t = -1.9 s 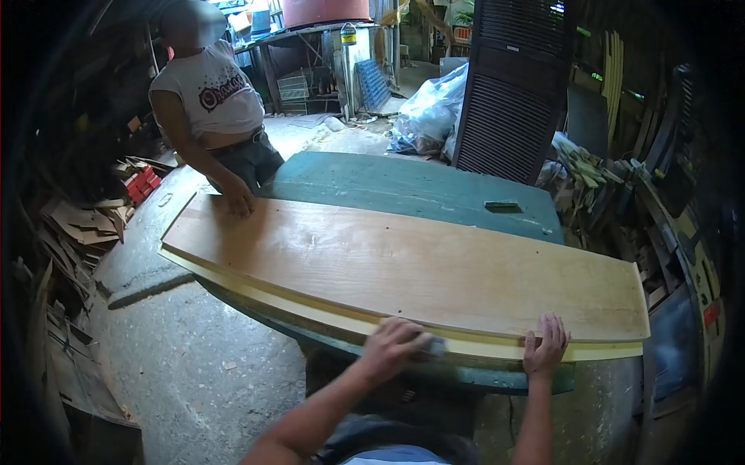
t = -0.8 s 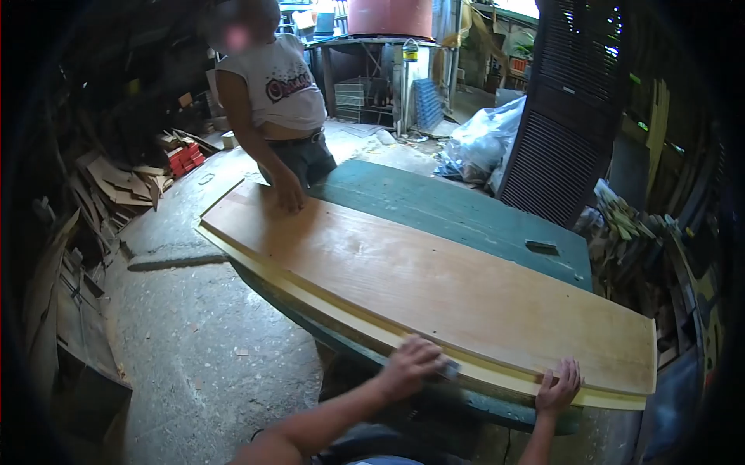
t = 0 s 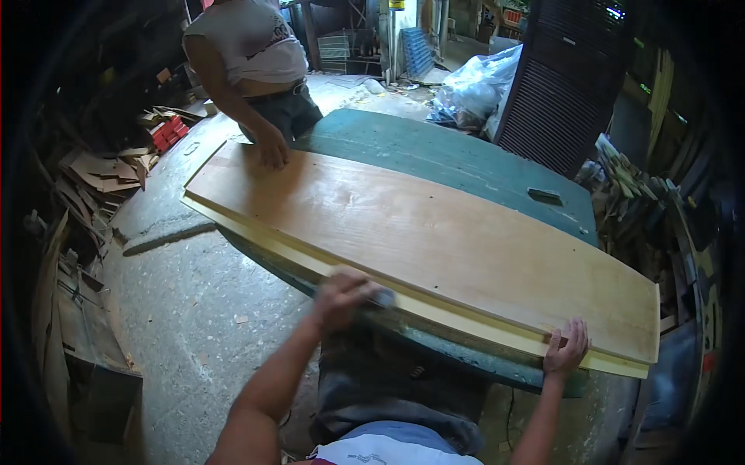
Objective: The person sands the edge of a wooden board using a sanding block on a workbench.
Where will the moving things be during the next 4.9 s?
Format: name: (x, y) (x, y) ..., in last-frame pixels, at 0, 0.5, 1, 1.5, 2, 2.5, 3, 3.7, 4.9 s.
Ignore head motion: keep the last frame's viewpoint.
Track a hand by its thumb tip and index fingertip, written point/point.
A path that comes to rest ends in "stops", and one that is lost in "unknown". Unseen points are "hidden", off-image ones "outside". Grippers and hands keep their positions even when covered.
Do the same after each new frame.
wooden sanding block with gray sandpaper: (372, 294) (369, 294) (350, 284) (383, 288) (401, 300) (471, 327) (425, 316) (314, 266) (451, 309)
left hand: (364, 296)/(375, 288) (358, 293)/(369, 284) (341, 290)/(352, 280) (372, 294)/(384, 284) (397, 309)/(408, 298) (455, 335)/(475, 322) (417, 322)/(435, 310) (304, 269)/(312, 261) (440, 319)/(459, 305)

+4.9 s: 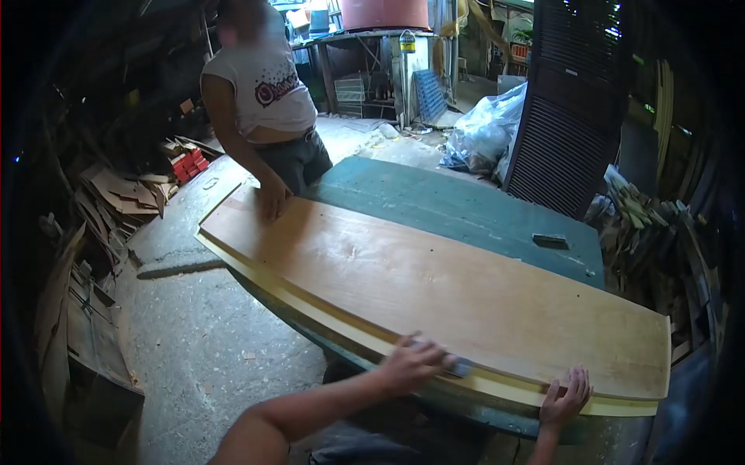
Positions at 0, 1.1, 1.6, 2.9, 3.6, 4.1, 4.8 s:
wooden sanding block with gray sandpaper: (445, 362) (453, 362) (370, 334) (343, 320) (283, 287) (268, 274) (258, 272)
left hand: (433, 371)/(452, 358) (453, 378)/(463, 364) (362, 341)/(372, 331) (339, 323)/(347, 313) (317, 278)/(286, 279) (292, 267)/(261, 269) (277, 276)/(265, 275)
right hand: (558, 381)/(575, 369) (561, 378)/(573, 367) (562, 379)/(574, 368) (563, 381)/(573, 370) (559, 331)/(570, 324) stops

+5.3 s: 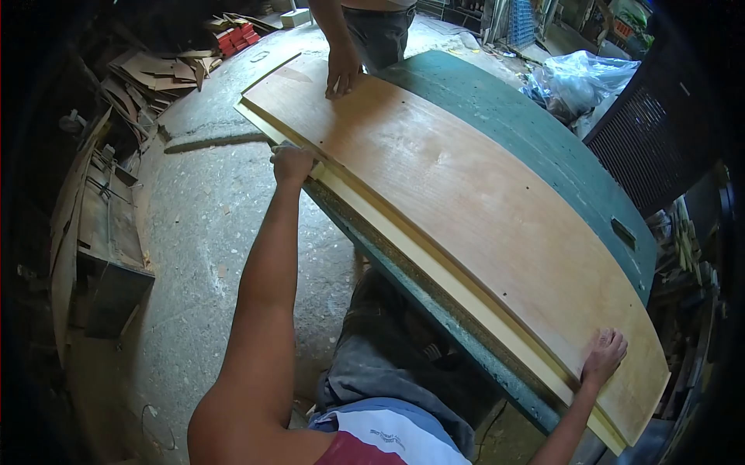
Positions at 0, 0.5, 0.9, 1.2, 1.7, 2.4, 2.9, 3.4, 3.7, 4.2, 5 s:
wooden sanding block with gray sandpaper: (302, 162) (319, 144) (325, 156) (324, 161) (326, 156) (341, 181) (435, 261) (446, 265) (532, 344) (513, 325) (545, 356)
left hand: (310, 150)/(280, 149) (318, 155)/(310, 137) (323, 160)/(331, 147) (319, 161)/(327, 150) (318, 157)/(331, 147) (342, 187)/(352, 181) (426, 265)/(449, 256) (438, 270)/(458, 263) (515, 344)/(545, 342) (492, 327)/(524, 324) (534, 359)/(560, 355)
right hand: (605, 333)/(614, 332) (606, 332)/(615, 331) (605, 332)/(615, 331) (605, 332)/(614, 331) (607, 332)/(616, 330) (606, 330)/(615, 329) (604, 330)/(614, 329) (598, 341)/(613, 335) (596, 345)/(611, 338) (598, 345)/(610, 342) (616, 373)/(623, 369)

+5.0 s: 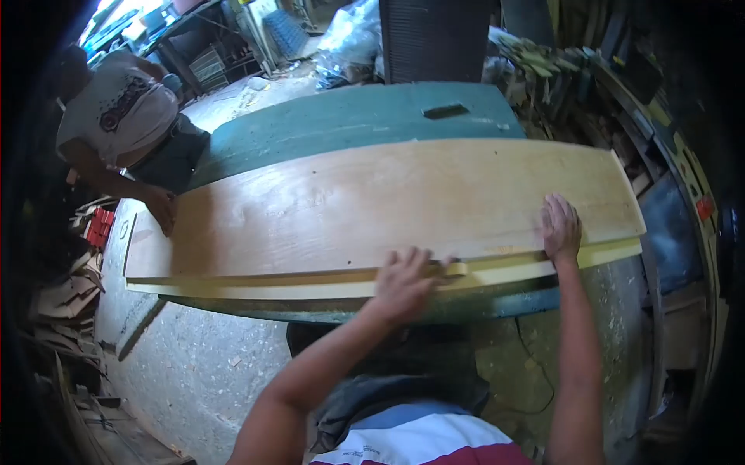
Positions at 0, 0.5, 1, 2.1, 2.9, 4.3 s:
wooden sanding block with gray sandpaper: (438, 270) (312, 278) (398, 272) (342, 275) (264, 280) (235, 282)
left hand: (432, 281)/(449, 257) (316, 291)/(324, 267) (392, 281)/(407, 260) (347, 287)/(351, 267) (276, 289)/(276, 269) (240, 286)/(241, 271)
right hand: (543, 210)/(550, 199) (543, 212)/(551, 200) (553, 214)/(557, 203) (548, 219)/(556, 206) (549, 221)/(559, 209) (553, 221)/(560, 211)

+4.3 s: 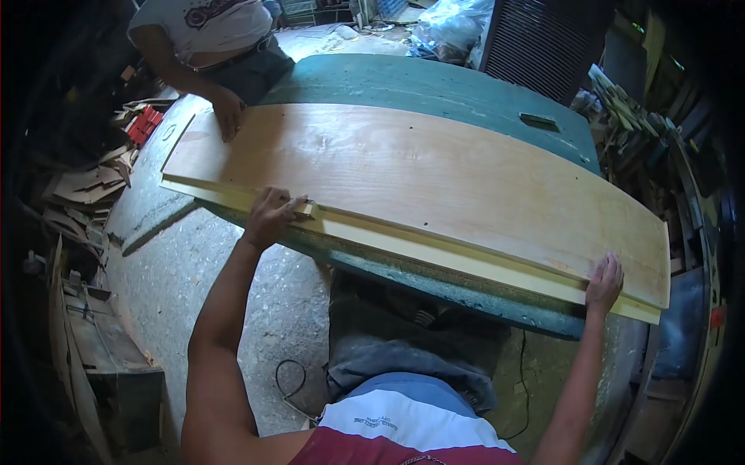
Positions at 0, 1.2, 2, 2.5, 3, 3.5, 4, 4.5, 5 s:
wooden sanding block with gray sandpaper: (293, 206) (585, 285) (602, 289) (496, 257) (594, 296) (367, 225) (417, 249) (421, 249) (433, 253)
left hand: (297, 212)/(305, 197) (577, 295)/(591, 275) (598, 302)/(607, 281) (490, 272)/(510, 251) (585, 299)/(593, 286) (374, 239)/(380, 220) (414, 261)/(426, 248) (405, 253)/(419, 236) (420, 258)/(434, 239)
right hand: (601, 260)/(610, 254) (595, 306)/(613, 312) (603, 309)/(595, 302) (608, 303)/(602, 306) (613, 307)/(603, 295) (603, 292)/(601, 311) (604, 292)/(600, 309) (588, 293)/(605, 294) (481, 292)/(502, 268)

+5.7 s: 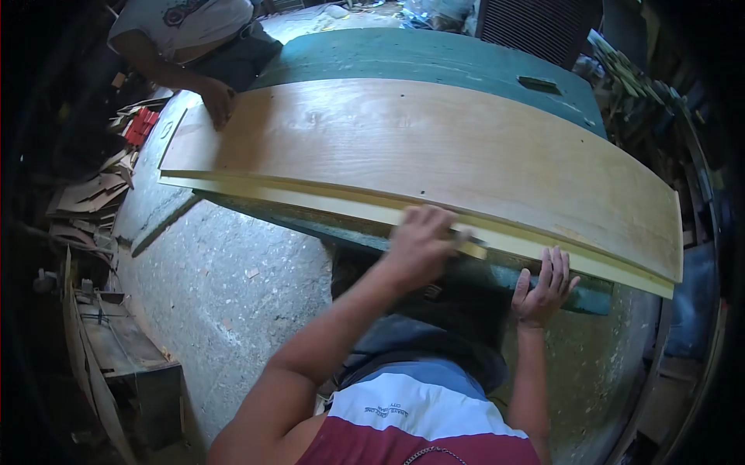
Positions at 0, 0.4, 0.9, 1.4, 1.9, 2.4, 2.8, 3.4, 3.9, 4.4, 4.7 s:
wooden sanding block with gray sandpaper: (459, 242) (283, 196) (351, 227) (299, 197) (357, 195) (473, 221) (403, 208) (381, 202) (485, 224) (456, 216) (400, 204)
left hand: (440, 242)/(458, 229) (277, 202)/(284, 188) (343, 235)/(353, 229) (300, 199)/(310, 191) (351, 201)/(361, 186) (456, 225)/(471, 209) (396, 219)/(412, 201) (383, 214)/(398, 194) (469, 233)/(483, 215) (439, 225)/(458, 206) (396, 213)/(409, 196)

